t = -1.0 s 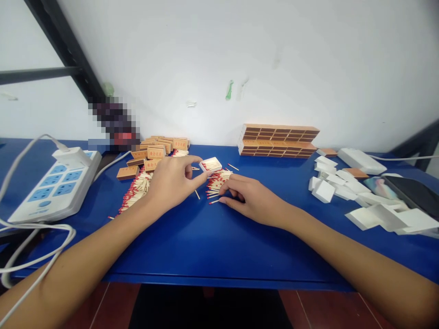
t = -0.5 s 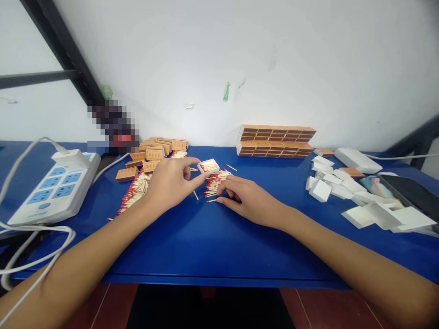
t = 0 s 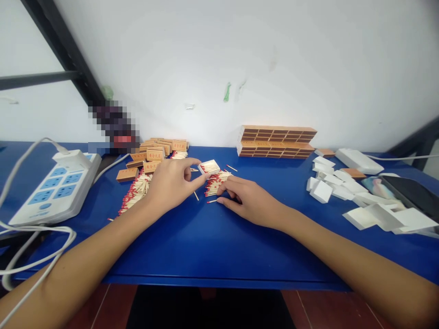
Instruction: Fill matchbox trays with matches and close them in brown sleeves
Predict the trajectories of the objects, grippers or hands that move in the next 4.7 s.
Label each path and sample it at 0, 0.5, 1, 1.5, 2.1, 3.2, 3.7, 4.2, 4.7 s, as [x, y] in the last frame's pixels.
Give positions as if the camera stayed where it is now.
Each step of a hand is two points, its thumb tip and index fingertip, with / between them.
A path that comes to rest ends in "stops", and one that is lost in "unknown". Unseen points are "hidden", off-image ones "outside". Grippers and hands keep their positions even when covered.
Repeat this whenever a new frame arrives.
white matchbox tray filled with matches: [210, 168] [210, 169] [212, 172] [211, 173] [219, 179] [213, 175] [213, 174] [216, 179] [225, 188]
red-tipped match: [213, 202] [212, 202] [214, 199] [217, 200] [224, 174] hidden hidden hidden hidden
left hand: [206, 175]/[202, 167] [209, 176]/[203, 168] [210, 180]/[204, 173] [211, 181]/[204, 173] [217, 187]/[213, 179] [212, 182]/[205, 175] [211, 181]/[205, 175] [213, 187]/[209, 177] [220, 197]/[223, 185]
right hand: [221, 199]/[221, 199] [220, 200]/[220, 203] [222, 200]/[219, 199] [223, 198]/[227, 201] [232, 176]/[233, 179] [237, 188]/[240, 191] [232, 194]/[236, 195] [238, 185]/[243, 190] [236, 185]/[236, 187]

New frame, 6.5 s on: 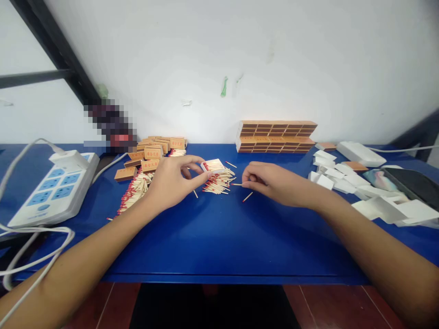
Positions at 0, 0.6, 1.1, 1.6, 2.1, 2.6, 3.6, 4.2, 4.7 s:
white matchbox tray filled with matches: [214, 166] [213, 168] [225, 184] [207, 159] [193, 148] [194, 150] [224, 182] [228, 187] [226, 201]
red-tipped match: [248, 196] [245, 200] [226, 182] hidden hidden hidden hidden hidden hidden
red-tipped match: [231, 164] [231, 164] [231, 164] [230, 164] [196, 184] [191, 189] hidden hidden hidden
left hand: [214, 175]/[207, 167] [214, 177]/[208, 169] [222, 193]/[222, 185] [209, 166]/[201, 160] [194, 154]/[188, 151] [195, 155]/[190, 156] [218, 190]/[220, 176] [221, 195]/[224, 179] [221, 211]/[220, 199]
right hand: [244, 183]/[249, 188] [247, 199]/[252, 199] [232, 183]/[235, 185] [232, 165]/[237, 166] [203, 184]/[208, 193] [193, 192]/[200, 195] [228, 176]/[231, 179] [230, 178]/[234, 174] [227, 182]/[234, 184]

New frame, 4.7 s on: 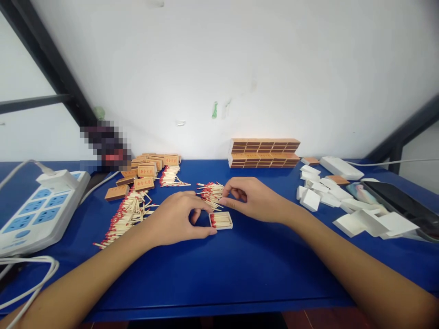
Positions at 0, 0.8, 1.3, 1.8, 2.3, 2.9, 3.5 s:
white matchbox tray filled with matches: [221, 220] [219, 221] [219, 221] [219, 221] [219, 221] [221, 215] [225, 185]
brown matchbox sleeve: [171, 159] [171, 159] [173, 156] [174, 153] [207, 164] [205, 174] [207, 184]
brown matchbox sleeve: hidden hidden hidden [175, 159] [208, 170] stops
left hand: [216, 232]/[214, 219] [192, 184]/[187, 179] [171, 162]/[173, 151] [181, 159]/[179, 154] [215, 165]/[210, 168] [209, 183]/[205, 168] [213, 195]/[211, 180]
right hand: [220, 201]/[228, 203] [219, 198]/[228, 202] [222, 244]/[213, 212] [221, 238]/[218, 211] [223, 212]/[227, 199] [231, 225]/[230, 211] [229, 196]/[231, 186]

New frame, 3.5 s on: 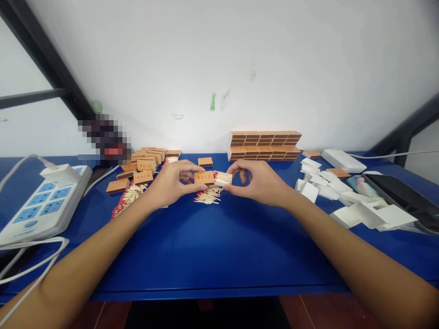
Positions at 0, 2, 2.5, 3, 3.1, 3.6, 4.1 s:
brown matchbox sleeve: [204, 177] [249, 147] [239, 149] stops
right hand: [226, 190]/[228, 180] [252, 146]/[255, 142] [241, 151]/[243, 146] [240, 149]/[243, 146] [239, 149]/[239, 148] [249, 170]/[253, 170] [302, 199]/[299, 182]

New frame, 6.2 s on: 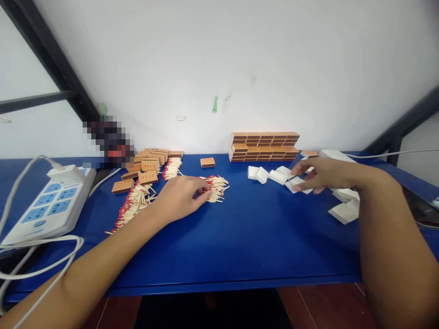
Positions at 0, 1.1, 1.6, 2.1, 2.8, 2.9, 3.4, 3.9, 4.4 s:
white matchbox tray: [296, 185] [245, 202] [222, 218] [202, 216] [201, 219] [201, 218] stops
empty white matchbox tray: [307, 188] [289, 182] stops
left hand: [208, 192]/[207, 195] [213, 193]/[209, 197] [217, 231]/[209, 211] [200, 226]/[191, 216] [194, 229]/[189, 217] [194, 228]/[190, 216] [194, 227]/[190, 215] [195, 227]/[189, 215] [197, 226]/[191, 216]
right hand: [290, 186]/[295, 177] [236, 194]/[238, 189] [219, 204]/[223, 204] [219, 195]/[223, 199] [208, 203]/[210, 204] [208, 203]/[211, 206] [210, 205]/[212, 208] [212, 200]/[215, 203] [209, 199]/[211, 202]

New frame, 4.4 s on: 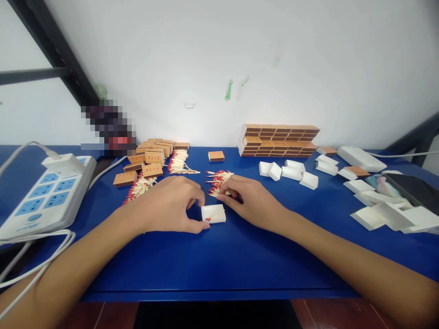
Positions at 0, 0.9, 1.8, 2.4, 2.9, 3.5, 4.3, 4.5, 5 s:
right hand: [219, 196]/[221, 199] [226, 196]/[231, 200] [228, 198]/[227, 200] [229, 196]/[230, 199] [226, 196]/[225, 198] [229, 194]/[233, 197] [227, 194]/[225, 196] [228, 196]/[228, 199] [222, 205]/[224, 209]

